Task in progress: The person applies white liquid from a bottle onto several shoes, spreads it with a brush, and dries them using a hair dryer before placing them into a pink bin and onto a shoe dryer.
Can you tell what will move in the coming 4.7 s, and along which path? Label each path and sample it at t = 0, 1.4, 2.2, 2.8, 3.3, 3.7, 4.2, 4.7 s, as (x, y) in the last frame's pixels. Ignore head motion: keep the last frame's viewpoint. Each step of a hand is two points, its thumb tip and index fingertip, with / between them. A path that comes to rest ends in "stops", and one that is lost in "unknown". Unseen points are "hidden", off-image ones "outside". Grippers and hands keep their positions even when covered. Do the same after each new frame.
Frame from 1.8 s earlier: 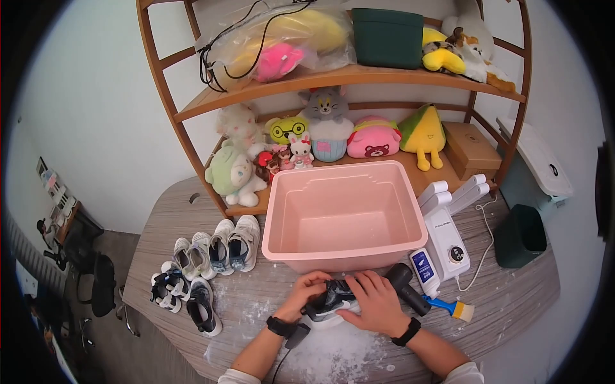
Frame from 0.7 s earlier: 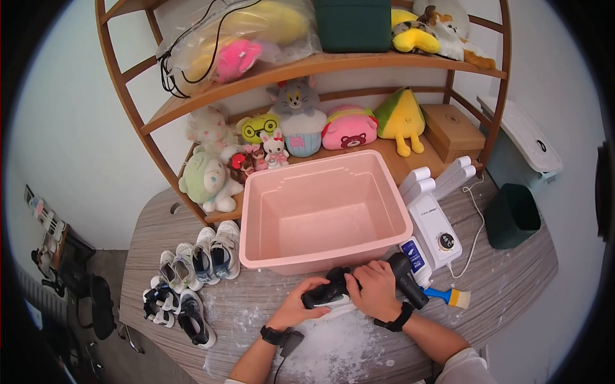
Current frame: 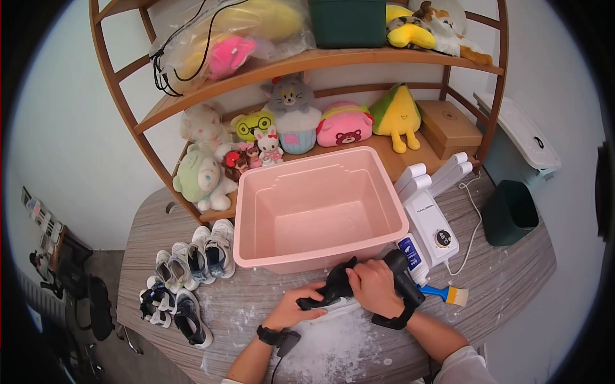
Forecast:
blue-handled paintbrush: (446, 294) (446, 294) (429, 295) (464, 284) (335, 324) (325, 333) (333, 320) (328, 322)
left hand: (323, 314)/(322, 301) (328, 314)/(325, 289) (322, 301)/(317, 274) (321, 304)/(318, 284) (319, 309)/(315, 287) (323, 308)/(319, 288) (323, 318)/(321, 292) (324, 318)/(321, 292)
right hand: (349, 272)/(355, 278) (344, 273)/(350, 273) (434, 303)/(431, 292) (453, 292)/(456, 292) (346, 330)/(336, 315) (316, 336)/(320, 326) (326, 321)/(325, 311) (324, 324)/(325, 313)

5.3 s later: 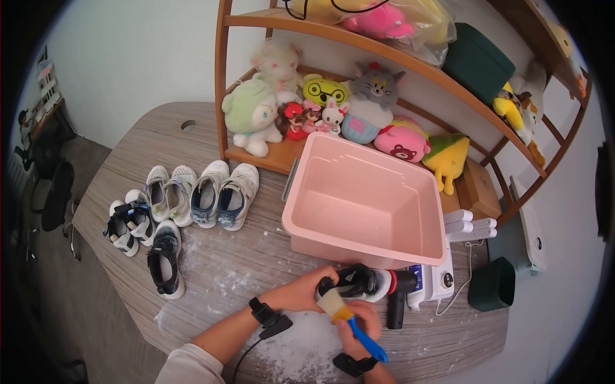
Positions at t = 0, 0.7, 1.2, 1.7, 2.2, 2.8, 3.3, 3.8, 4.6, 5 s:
blue-handled paintbrush: (351, 322) (346, 318) (360, 327) (378, 318) (371, 316) (394, 311) (400, 311) (396, 310) (400, 325) (399, 322)
left hand: (331, 313)/(335, 285) (330, 315)/(340, 288) (329, 311)/(336, 286) (331, 306)/(333, 279) (329, 310)/(333, 283) (331, 307)/(333, 280) (328, 305)/(341, 270) (324, 296)/(343, 267) (322, 292)/(344, 269) (321, 291)/(344, 267)
right hand: (346, 319)/(354, 308) (334, 316)/(347, 303) (353, 319)/(357, 313) (374, 305)/(371, 298) (363, 306)/(360, 303) (391, 297)/(386, 295) (397, 294)/(390, 296) (391, 295)/(385, 296) (404, 309)/(387, 313) (401, 303)/(385, 312)

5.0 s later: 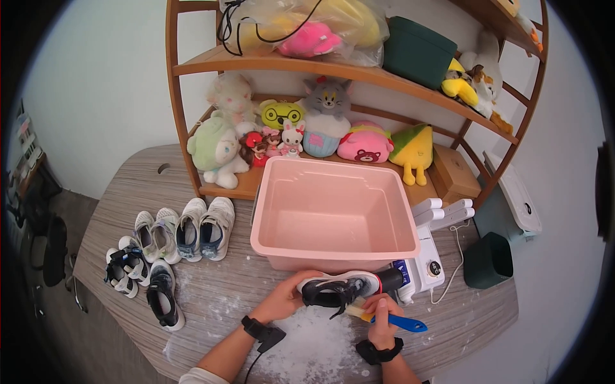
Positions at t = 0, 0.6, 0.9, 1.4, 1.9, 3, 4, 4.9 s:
black and white sneaker: (337, 289) (319, 295) (327, 296) (326, 296) (327, 299) (330, 298) (332, 292) (335, 293)
blue-handled paintbrush: (384, 318) (304, 314) (334, 290) (346, 284) (353, 280) (372, 275) (391, 287) (424, 318)
right hand: (382, 300)/(370, 311) (306, 295)/(306, 296) (339, 272)/(342, 280) (338, 272)/(342, 283) (347, 269)/(351, 281) (363, 266)/(369, 279) (362, 278)/(368, 283) (416, 325)/(429, 318)

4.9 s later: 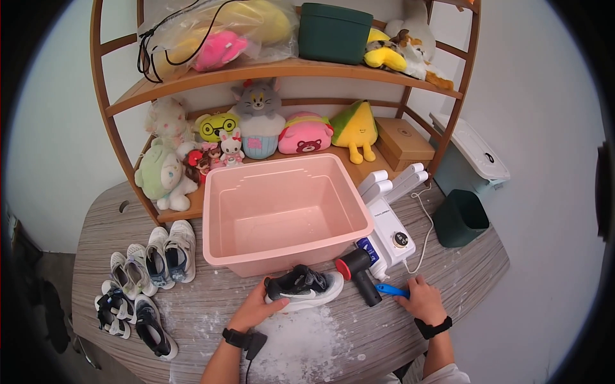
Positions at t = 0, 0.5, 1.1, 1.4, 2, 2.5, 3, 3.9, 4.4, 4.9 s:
white bottle with blue label: (370, 254) (370, 254) (370, 254) (369, 259) (397, 275) (384, 279) (377, 275) (378, 286) (375, 277) (364, 297)
left hand: (289, 302)/(284, 282) (287, 299)/(282, 276) (295, 317)/(285, 274) (294, 316)/(284, 273) (292, 309)/(289, 278) (291, 306)/(287, 278) (292, 312)/(289, 281) (289, 310)/(278, 302) (299, 315)/(286, 305) (301, 314)/(290, 299)
right hand: (398, 299)/(410, 289) (392, 290)/(404, 277) (373, 275)/(388, 263) (371, 281)/(381, 271) (377, 277)/(388, 265) (377, 286)/(374, 269) (368, 281)/(375, 271) (363, 296)/(371, 276) (372, 289)/(371, 265) (355, 310)/(358, 289)

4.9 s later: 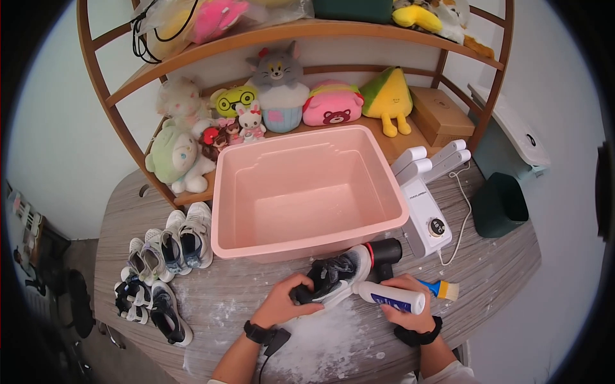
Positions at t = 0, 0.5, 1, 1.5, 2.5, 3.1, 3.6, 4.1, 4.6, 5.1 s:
white bottle with blue label: (390, 297) (398, 291) (390, 302) (377, 313) (365, 324) (363, 326) (350, 338) (352, 339) (360, 330) (391, 302)
right hand: (379, 309)/(385, 285) (385, 302)/(392, 278) (378, 314)/(384, 289) (368, 323)/(371, 298) (357, 342)/(357, 313) (356, 339)/(355, 315) (344, 350)/(340, 325) (346, 346)/(340, 327) (353, 341)/(351, 316) (379, 310)/(387, 287)

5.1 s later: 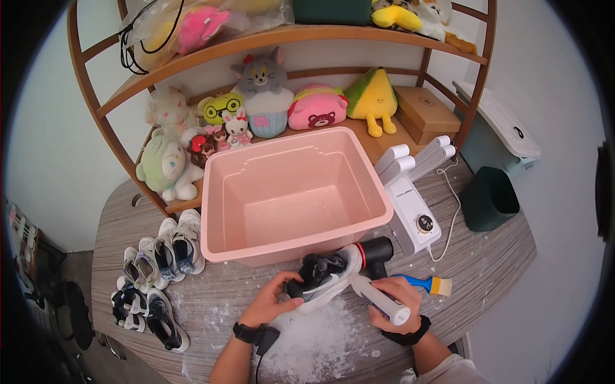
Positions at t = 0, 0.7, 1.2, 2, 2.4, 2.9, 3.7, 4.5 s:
black and white sneaker: (325, 276) (321, 273) (322, 276) (321, 284) (320, 287) (315, 288) (311, 291) (305, 295)
white bottle with blue label: (381, 300) (387, 282) (387, 280) (403, 280) (403, 278) (376, 267) (347, 263) (303, 268)
left hand: (303, 303)/(301, 280) (292, 302)/(297, 280) (291, 295)/(294, 285) (299, 299)/(295, 270) stops
right hand: (369, 309)/(376, 285) (375, 290)/(383, 268) (377, 287)/(385, 267) (395, 282)/(401, 269) (379, 281)/(386, 265) (351, 276)/(355, 262) (326, 276)/(330, 263) (293, 284)/(293, 267)

